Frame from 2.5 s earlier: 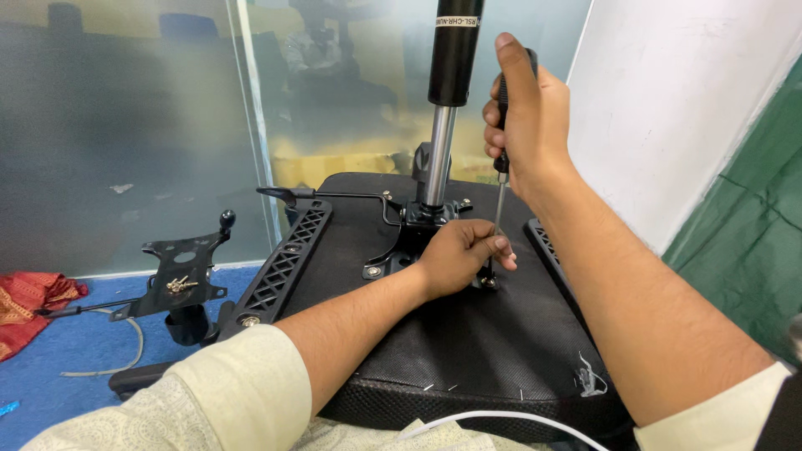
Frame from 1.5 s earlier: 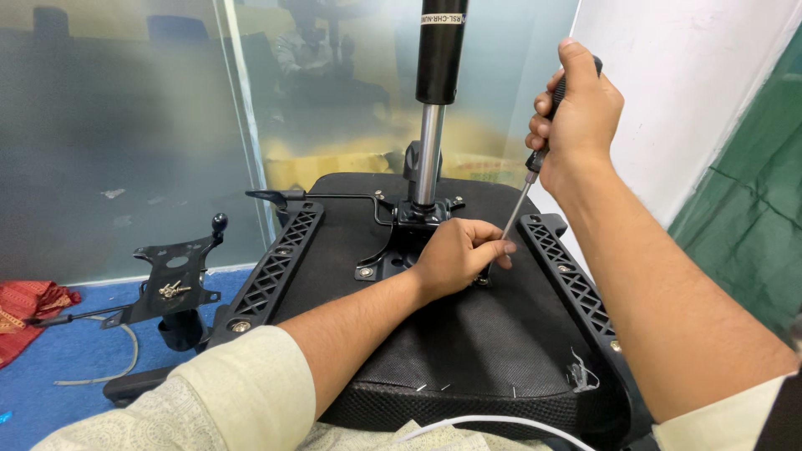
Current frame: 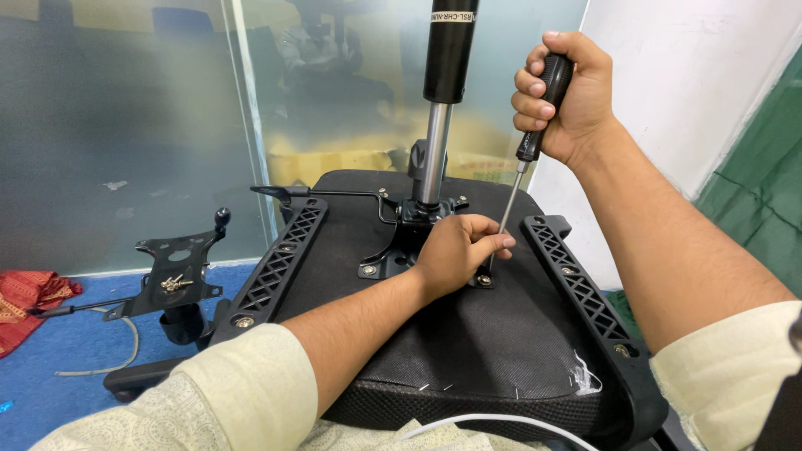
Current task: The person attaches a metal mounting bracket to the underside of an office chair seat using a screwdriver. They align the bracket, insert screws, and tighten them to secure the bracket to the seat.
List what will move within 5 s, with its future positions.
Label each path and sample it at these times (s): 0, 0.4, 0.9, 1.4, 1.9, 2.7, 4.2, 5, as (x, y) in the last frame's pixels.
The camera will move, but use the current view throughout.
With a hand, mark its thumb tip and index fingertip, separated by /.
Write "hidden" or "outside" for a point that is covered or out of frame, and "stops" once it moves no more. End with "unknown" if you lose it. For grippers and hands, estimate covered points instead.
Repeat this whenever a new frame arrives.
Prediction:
right hand: (553, 35)/(546, 69) (558, 37)/(545, 73) (549, 44)/(543, 77) (543, 40)/(540, 74) (542, 39)/(534, 76) (553, 27)/(528, 84) (562, 41)/(545, 83) (534, 31)/(524, 73)

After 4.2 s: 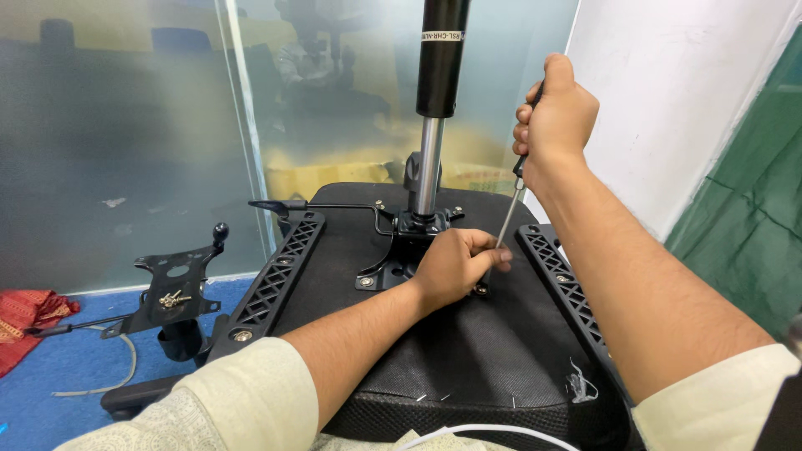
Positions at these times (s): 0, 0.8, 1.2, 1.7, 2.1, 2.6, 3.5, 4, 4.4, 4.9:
black-handled screwdriver: (520, 173) (510, 170) (519, 170) (534, 176) (540, 179) (529, 173) (520, 175) (509, 176) (507, 168) (512, 175)
left hand: (507, 254)/(505, 257) (500, 248)/(502, 261) (501, 250)/(507, 259) (504, 256)/(502, 266) (519, 243)/(520, 236) (515, 231)/(523, 237) (511, 229)/(518, 226) (504, 224)/(513, 230) (506, 222)/(514, 229) (512, 228)/(516, 229)
right hand: (549, 56)/(534, 96) (521, 47)/(513, 87) (545, 54)/(534, 91) (562, 62)/(546, 91) (574, 76)/(571, 100) (552, 52)/(553, 88) (541, 57)/(536, 89) (530, 53)/(518, 88) (519, 46)/(504, 84) (530, 53)/(520, 91)

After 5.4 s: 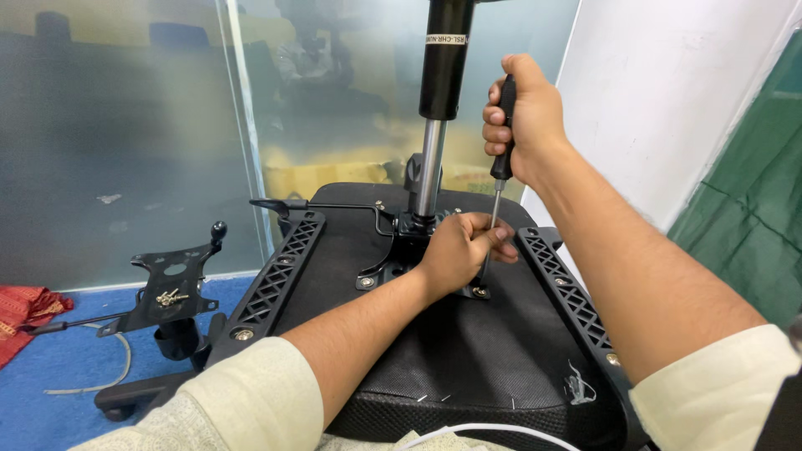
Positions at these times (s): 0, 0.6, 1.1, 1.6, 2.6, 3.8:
right hand: (508, 57)/(502, 95) (512, 51)/(501, 103) (539, 58)/(509, 97) (539, 57)/(523, 96) (538, 53)/(523, 98) (550, 50)/(509, 96)

